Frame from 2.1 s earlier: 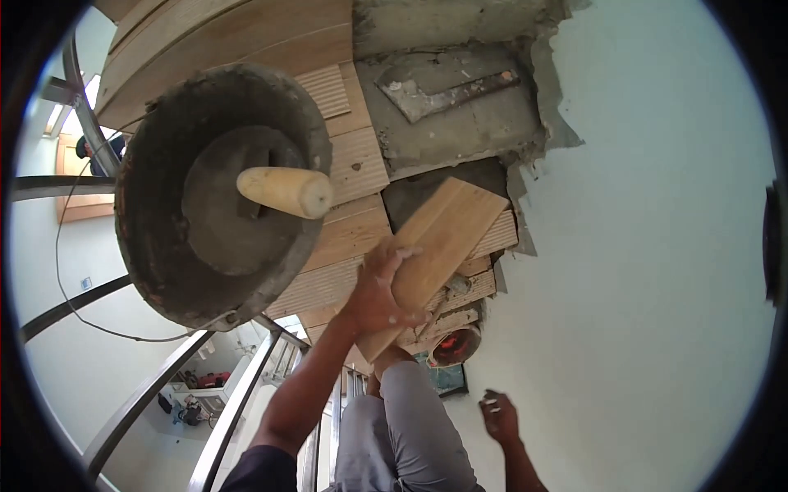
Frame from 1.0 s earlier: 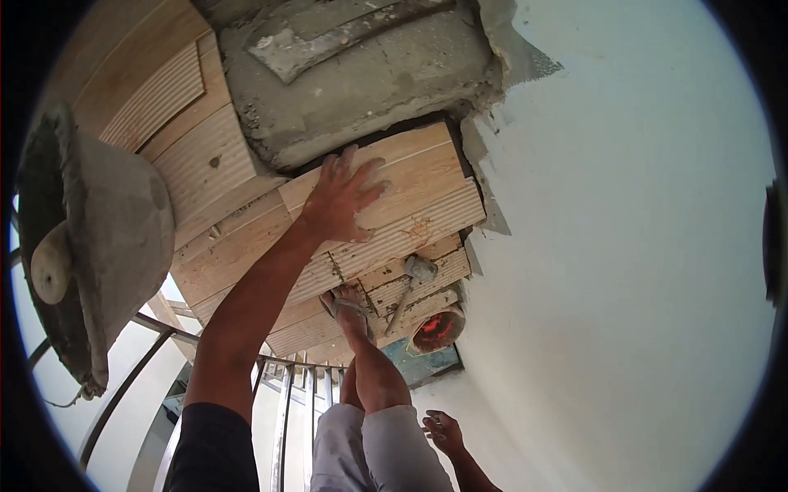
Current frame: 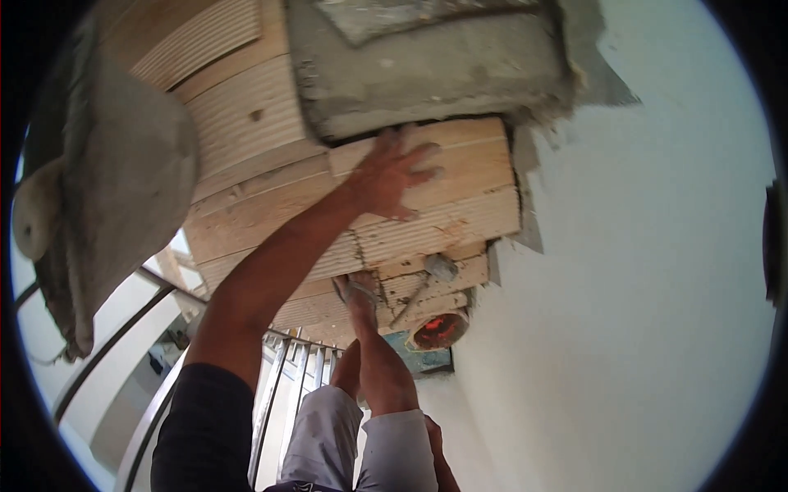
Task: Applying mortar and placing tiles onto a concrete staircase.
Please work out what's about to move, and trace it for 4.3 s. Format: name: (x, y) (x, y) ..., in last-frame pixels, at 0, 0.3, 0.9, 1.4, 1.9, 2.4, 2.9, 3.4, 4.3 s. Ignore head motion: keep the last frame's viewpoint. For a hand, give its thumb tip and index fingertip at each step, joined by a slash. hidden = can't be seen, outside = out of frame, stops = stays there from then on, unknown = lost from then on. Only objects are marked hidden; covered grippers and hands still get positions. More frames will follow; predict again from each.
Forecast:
rubber mallet: (430, 278) (430, 278) (430, 278) (430, 278) (430, 278) (430, 278) (431, 279) (450, 317) (393, 195)
left hand: (409, 217)/(436, 171) (415, 217)/(442, 177) (419, 213)/(441, 175) (402, 214)/(422, 175) (355, 226)/(364, 187) (354, 221)/(361, 187) (353, 218)/(360, 182) (356, 219)/(343, 161) (356, 218)/(342, 163)
right hand: (379, 355)/(386, 347) (338, 281)/(347, 267) (343, 273)/(352, 264) (337, 271)/(346, 260) (422, 318)/(426, 306) (405, 286)/(432, 284) (410, 293)/(427, 289) (442, 341)/(447, 336) (408, 222)/(403, 232)

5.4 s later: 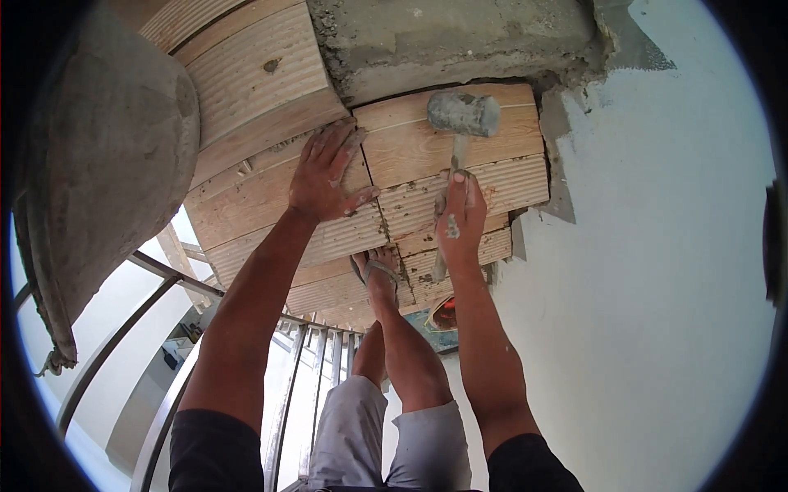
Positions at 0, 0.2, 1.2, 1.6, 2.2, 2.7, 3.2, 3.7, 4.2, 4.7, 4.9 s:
rubber mallet: (461, 143) (446, 149) (432, 155) (432, 159) (406, 168) (426, 174) (465, 162) (495, 145) (504, 136) (464, 130) (453, 135)
right hand: (455, 174)/(441, 186) (444, 180)/(435, 192) (434, 189)/(423, 200) (430, 190)/(421, 203) (406, 206)/(413, 211) (424, 208)/(429, 217) (455, 197)/(455, 206) (479, 176)/(475, 184) (488, 166)/(483, 177) (462, 169)/(467, 174) (456, 171)/(464, 169)

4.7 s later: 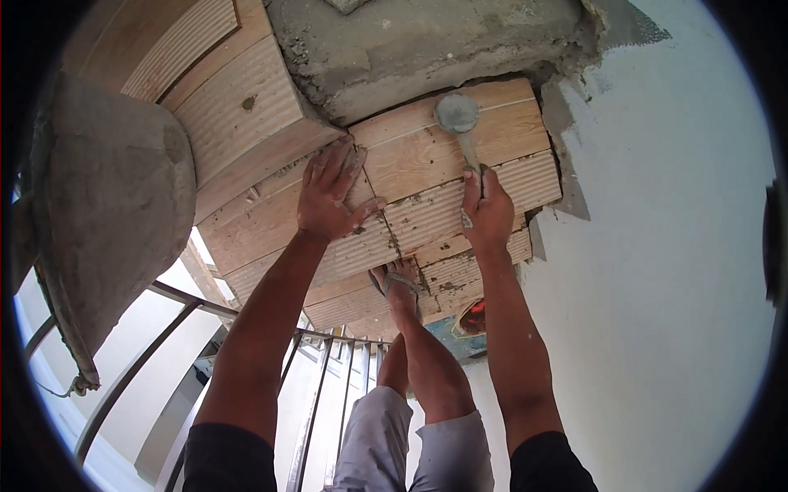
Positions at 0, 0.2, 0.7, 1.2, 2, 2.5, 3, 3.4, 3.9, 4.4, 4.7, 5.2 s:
rubber mallet: (463, 135) (451, 142) (431, 139) (439, 140) (605, 230) (564, 190) (565, 187) (535, 202) (504, 245) (489, 219) (520, 209) (493, 223)
right hand: (468, 175)/(475, 179) (461, 178)/(470, 174) (444, 177)/(456, 174) (450, 178)/(461, 173) (551, 212)/(561, 190) (512, 162)/(526, 154) (510, 149)/(519, 141) (479, 164)/(492, 147) (445, 189)/(455, 165) (458, 182)/(461, 161) (490, 177)/(497, 153) (464, 175)/(481, 143)

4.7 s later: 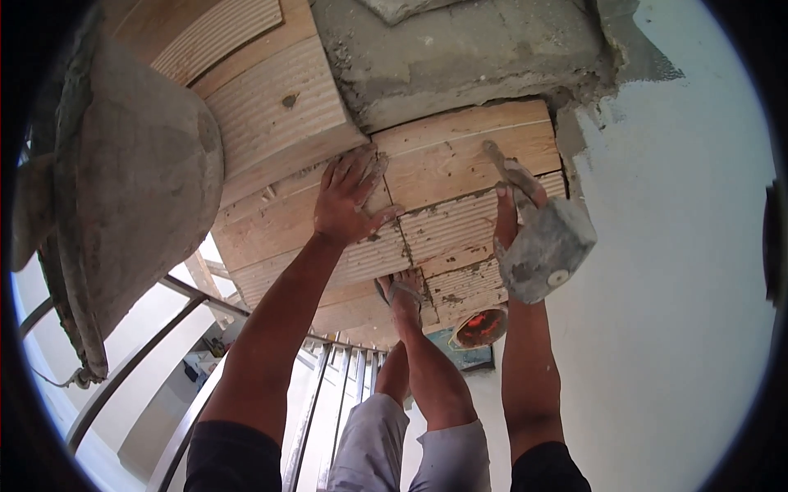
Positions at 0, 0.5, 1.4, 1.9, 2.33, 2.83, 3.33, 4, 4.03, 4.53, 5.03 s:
rubber mallet: (538, 226) (510, 239) (609, 165) (602, 160) (583, 272) (527, 278) (504, 271) (475, 273) stops
left hand: (396, 212)/(385, 160) (391, 207)/(379, 160) (391, 210)/(380, 161) (393, 211)/(382, 160) (397, 222)/(385, 159) (403, 263)/(399, 194) (398, 234)/(380, 181) (387, 205)/(378, 172) stops
right hand: (507, 194)/(514, 172) (483, 191)/(501, 162) (557, 143)/(563, 139) (551, 148)/(556, 140) (558, 283)/(558, 275) (528, 266)/(511, 267) (496, 265)/(488, 270) (528, 187)/(539, 183) (530, 173)/(542, 169) (524, 125)/(539, 123) (523, 137)/(536, 131)

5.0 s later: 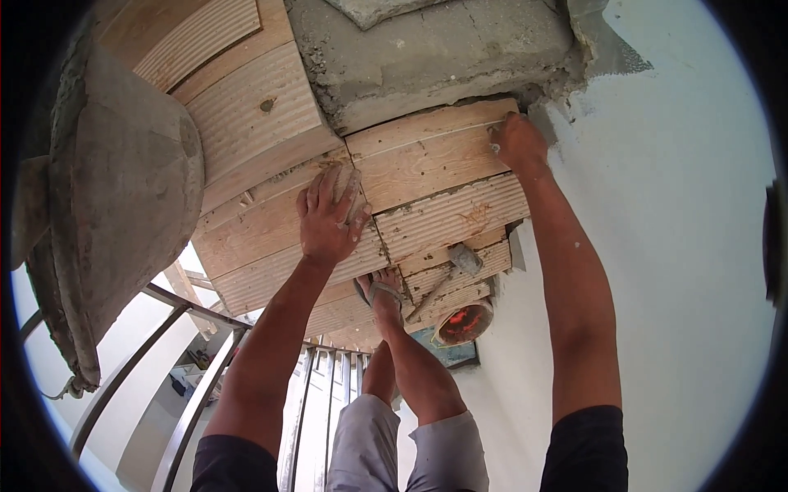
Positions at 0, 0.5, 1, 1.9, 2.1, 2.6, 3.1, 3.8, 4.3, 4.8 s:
rubber mallet: (452, 271) (452, 271) (452, 271) (452, 271) (452, 271) (452, 271) (452, 271) (456, 273) (491, 243) (451, 154)
right hand: (495, 134)/(508, 128) (452, 135)/(492, 115) (434, 150)/(489, 117) (428, 166)/(477, 132) (418, 148)/(472, 117) (412, 155)/(464, 114) (452, 177)/(479, 152) (438, 294)/(444, 297) (483, 283)/(480, 275) (454, 198)/(446, 197)

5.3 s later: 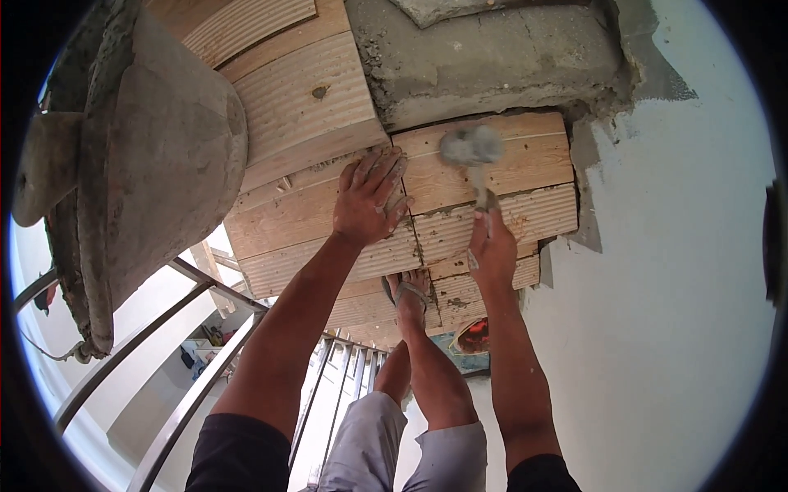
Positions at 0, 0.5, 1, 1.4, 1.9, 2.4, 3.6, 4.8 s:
rubber mallet: (475, 169) (466, 168) (526, 263) (508, 239) (467, 255) (468, 249) (567, 306) (582, 194)
left hand: (407, 201)/(402, 162) (408, 200)/(402, 160) (413, 213)/(401, 159) (412, 211)/(399, 159) (414, 212)/(401, 159) (420, 232)/(415, 172) (412, 261)/(421, 201) (427, 266)/(419, 209)
right hand: (481, 211)/(482, 213) (471, 214)/(475, 200) (509, 292)/(508, 290) (491, 273)/(492, 276) (464, 284)/(471, 289) (461, 282)/(468, 283) (546, 332)/(540, 331) (565, 237)/(562, 243)

